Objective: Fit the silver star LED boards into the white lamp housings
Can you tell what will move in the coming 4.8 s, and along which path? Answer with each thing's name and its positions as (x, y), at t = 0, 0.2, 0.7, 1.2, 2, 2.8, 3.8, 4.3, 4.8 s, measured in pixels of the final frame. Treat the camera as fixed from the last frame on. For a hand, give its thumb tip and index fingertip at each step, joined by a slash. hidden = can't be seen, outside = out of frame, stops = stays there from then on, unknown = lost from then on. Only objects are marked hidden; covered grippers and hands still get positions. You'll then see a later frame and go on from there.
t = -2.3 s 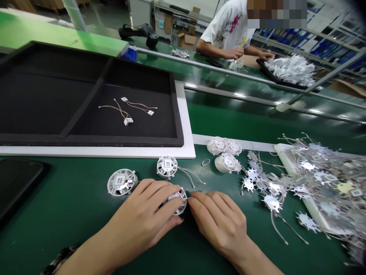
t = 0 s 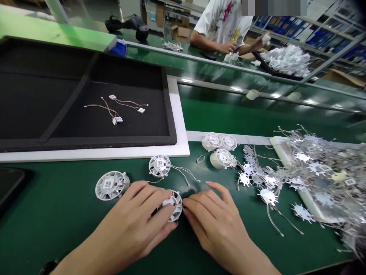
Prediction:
white round lamp housing: (172, 205) (172, 206) (174, 206) (171, 205) (168, 212) stops
silver star LED board: hidden hidden hidden hidden (214, 186) (141, 215) (150, 215) (153, 212) (152, 212)
left hand: (174, 214)/(171, 213) (172, 211)/(175, 208) (174, 214)/(182, 204) (165, 214)/(181, 206) (154, 207)/(172, 201) (147, 204)/(161, 199) (142, 208)/(163, 201) (151, 218)/(167, 195) (152, 213)/(164, 204)
right hand: (191, 204)/(183, 206) (188, 201)/(182, 210) (188, 198)/(189, 213) (239, 175)/(242, 165) (215, 198)/(216, 168) (176, 202)/(152, 197) (170, 208)/(162, 220) (167, 199)/(170, 223) (166, 201)/(170, 227)

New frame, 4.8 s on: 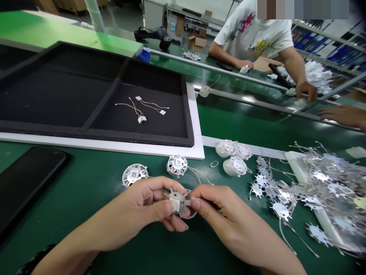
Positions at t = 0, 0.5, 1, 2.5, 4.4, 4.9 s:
silver star LED board: (178, 202) (182, 199) (189, 197) (188, 206) hidden hidden
left hand: (182, 201)/(189, 196) (184, 199)/(186, 187) (182, 195)/(181, 185) (190, 211)/(196, 196) unknown
right hand: (188, 195)/(191, 219) (186, 200)/(188, 219) (196, 197)/(195, 207) (206, 204)/(199, 211) (152, 208)/(157, 198) (256, 173)/(254, 160)

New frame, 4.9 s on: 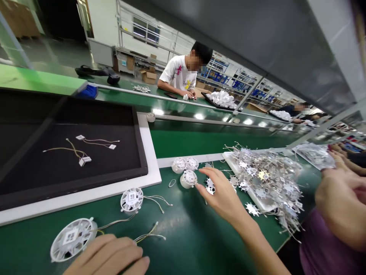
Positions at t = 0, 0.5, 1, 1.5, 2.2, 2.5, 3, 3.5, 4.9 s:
white round lamp housing: (188, 179) (180, 202) (188, 213) (179, 212) (181, 215) (183, 215) (185, 218) (181, 212) (178, 224)
right hand: (199, 182)/(197, 171) (190, 199)/(183, 202) (195, 200)/(195, 211) (193, 205)/(193, 217) (219, 186)/(214, 183) (220, 183)/(218, 187) (218, 188)/(212, 184) (223, 189)/(216, 189) (217, 200)/(205, 182)

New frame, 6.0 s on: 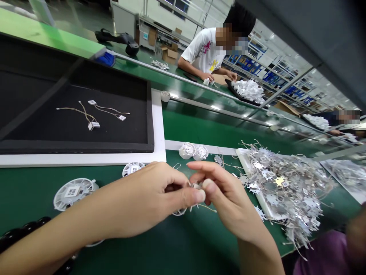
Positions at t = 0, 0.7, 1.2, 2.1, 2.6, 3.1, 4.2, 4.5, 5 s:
silver star LED board: (195, 188) (192, 182) (190, 185) (191, 189) (182, 202) stops
left hand: (203, 196)/(174, 213) (194, 198)/(195, 194) (195, 202)/(191, 187) (178, 201)/(189, 187) (175, 214)/(176, 195) (169, 214)/(171, 200) (166, 215)/(168, 200) (170, 215)/(170, 199) (169, 212)/(170, 199)
right hand: (197, 181)/(187, 167) (200, 184)/(188, 191) (195, 183)/(198, 202) (195, 188)/(194, 203) (186, 196)/(193, 210) stops

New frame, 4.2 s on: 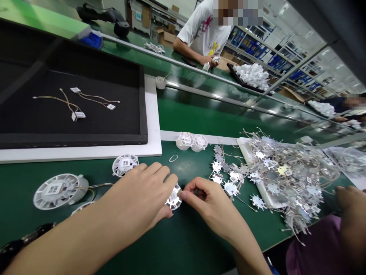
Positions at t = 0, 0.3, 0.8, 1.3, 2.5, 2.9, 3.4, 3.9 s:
left hand: (162, 208)/(164, 194) (166, 208)/(166, 193) (165, 205)/(166, 192) (168, 204)/(171, 196) (169, 203)/(174, 194) (164, 205)/(177, 189) (156, 243)/(180, 205) (65, 231)/(80, 173)
right hand: (180, 190)/(187, 201) (180, 190)/(188, 201) (181, 189)/(189, 202) (188, 191)/(186, 200) (188, 192)/(188, 202) (188, 200)/(183, 199) (190, 204)/(187, 192) (170, 197)/(165, 179)

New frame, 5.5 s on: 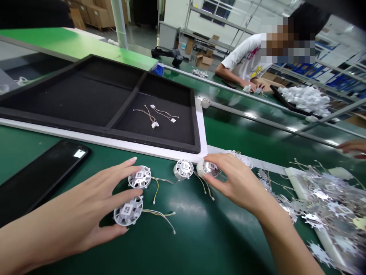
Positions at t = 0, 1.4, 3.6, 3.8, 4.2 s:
white round lamp housing: (128, 210) hidden (217, 87) stops
white round lamp housing: (208, 168) (208, 181) (271, 93) stops
white lamp housing with LED board: (140, 178) hidden (224, 88) stops
white lamp housing with LED board: (184, 169) (190, 180) (260, 92) stops
silver star LED board: (209, 167) (203, 175) hidden hidden hidden
white round lamp housing: (205, 102) (205, 102) (205, 102) (209, 107) (221, 122)
right hand: (206, 172)/(203, 161) (189, 186)/(195, 166) unknown

